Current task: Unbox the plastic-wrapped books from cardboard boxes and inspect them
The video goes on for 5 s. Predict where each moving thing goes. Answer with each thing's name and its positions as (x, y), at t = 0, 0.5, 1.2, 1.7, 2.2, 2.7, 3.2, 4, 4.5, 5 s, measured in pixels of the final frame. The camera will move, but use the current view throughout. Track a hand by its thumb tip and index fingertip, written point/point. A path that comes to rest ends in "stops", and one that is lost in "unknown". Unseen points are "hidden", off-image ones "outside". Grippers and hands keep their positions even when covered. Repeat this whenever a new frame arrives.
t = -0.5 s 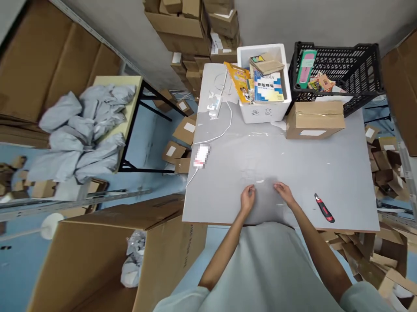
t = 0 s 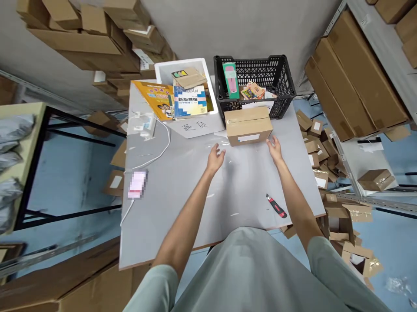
small taped cardboard box: (248, 126) (241, 145) (223, 206) (227, 201) (225, 203) (225, 204) (224, 211) (227, 212) (227, 208) (228, 204)
red and black utility knife: (276, 206) (276, 206) (273, 210) (273, 219) stops
left hand: (225, 150)/(219, 143) (226, 162)/(223, 154) (197, 229)/(198, 222) (214, 225)/(210, 213) (205, 215)/(203, 207) (212, 230)/(208, 217) (198, 218)/(199, 211) (210, 228)/(206, 216) (204, 220)/(203, 209) (207, 220)/(209, 214)
right hand: (267, 138)/(270, 135) (262, 154)/(260, 150) (273, 210)/(275, 205) (246, 216)/(247, 207) (247, 204)/(249, 201) (247, 225)/(248, 210) (250, 206)/(250, 200) (254, 223)/(254, 209) (250, 207)/(250, 200) (249, 218)/(251, 204)

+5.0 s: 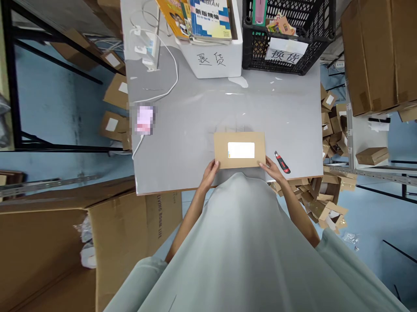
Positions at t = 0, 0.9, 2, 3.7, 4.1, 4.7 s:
small taped cardboard box: (240, 150) (243, 149) (244, 149) (241, 153) (246, 136) (237, 142)
left hand: (218, 161)/(219, 158) (215, 154)/(217, 151) (227, 158)/(225, 151) unknown
right hand: (259, 163)/(259, 155) (269, 150)/(267, 148) (264, 152)/(260, 142) (260, 139)/(255, 138) (275, 145)/(267, 135) (249, 162)/(245, 152)

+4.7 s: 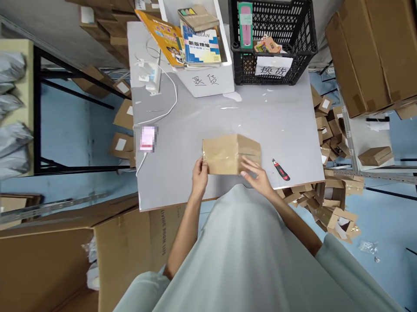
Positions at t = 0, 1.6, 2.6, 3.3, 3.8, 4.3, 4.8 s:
small taped cardboard box: (231, 154) (236, 164) (231, 166) (236, 164) (234, 164) (234, 163) (238, 161)
red and black utility knife: (281, 170) hidden (224, 168) (216, 170) (248, 164) (276, 159) (284, 175)
left hand: (207, 160)/(206, 155) (219, 175)/(216, 162) (219, 178)/(217, 164) (220, 175)/(215, 163) (219, 174)/(212, 162) (222, 173)/(212, 160) (247, 159)/(253, 144)

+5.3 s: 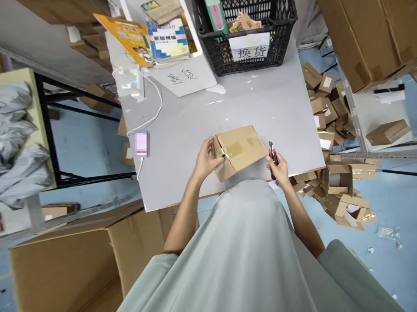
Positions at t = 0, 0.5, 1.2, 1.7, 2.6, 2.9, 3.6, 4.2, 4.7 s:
small taped cardboard box: (240, 152) (220, 157) (220, 157) (221, 157) (224, 158) (226, 160) (221, 155) stops
red and black utility knife: (273, 158) (252, 165) (212, 176) (207, 174) (216, 181) (224, 189) (256, 158) (246, 150) (244, 147)
left hand: (221, 157)/(216, 136) (206, 169)/(201, 152) (198, 161)/(199, 154) (199, 162)/(200, 154) (206, 164)/(203, 155) (207, 165)/(205, 156) (237, 155)/(237, 143) (240, 154)/(240, 141) (241, 153)/(241, 141)
right hand: (267, 156)/(268, 156) (244, 160)/(250, 159) (210, 181)/(209, 169) (210, 181)/(212, 172) (216, 188)/(219, 178) (225, 197)/(227, 188) (256, 162)/(256, 152) (247, 154)/(246, 145) (247, 153)/(247, 149)

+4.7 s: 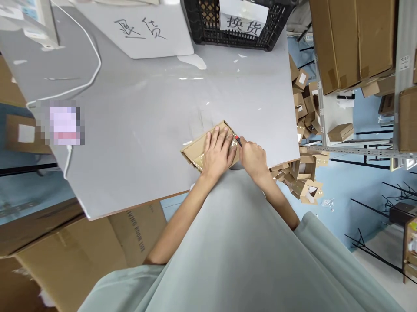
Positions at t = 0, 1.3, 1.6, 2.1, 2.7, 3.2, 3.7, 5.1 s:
small taped cardboard box: (211, 148) (239, 149) (220, 146) (216, 149) (214, 149) (221, 150) (225, 150) (225, 152)
red and black utility knife: (239, 141) (271, 154) (256, 155) (209, 157) (203, 156) (202, 155) (263, 150) (233, 155)
left hand: (235, 148)/(235, 135) (224, 174)/(212, 137) (206, 169)/(190, 147) (193, 165)/(194, 163) (193, 164)/(194, 166) (194, 164)/(195, 165) (197, 163)/(197, 164) (218, 172)/(217, 157)
right hand: (243, 148)/(240, 144) (271, 149)/(269, 148) (253, 152)/(253, 151) (208, 160)/(206, 155) (203, 159)/(206, 156) (208, 157)/(209, 157) (264, 149)/(259, 150) (234, 158)/(233, 155)

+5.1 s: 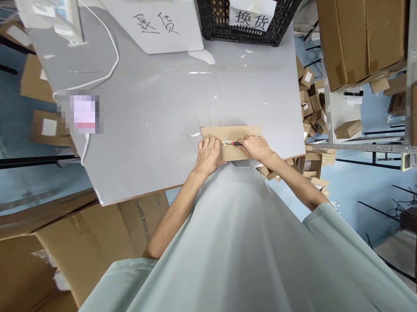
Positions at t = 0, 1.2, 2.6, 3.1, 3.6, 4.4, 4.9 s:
small taped cardboard box: (231, 142) (236, 144) (237, 143) (239, 145) (241, 139) (225, 142) (223, 144)
red and black utility knife: (238, 144) (274, 144) (233, 144) (275, 146) (266, 156) (247, 147) (226, 156)
left hand: (224, 162)/(223, 146) (228, 162)/(229, 146) (229, 162)/(225, 144) (231, 164)/(230, 148) (234, 159)/(233, 143) (198, 141)/(197, 134) (196, 141)/(195, 135)
right hand: (240, 146)/(238, 144) (279, 143)/(274, 145) (237, 149)/(236, 149) (279, 148)/(276, 150) (264, 143)/(264, 149) (250, 150)/(245, 143) (227, 159)/(223, 148)

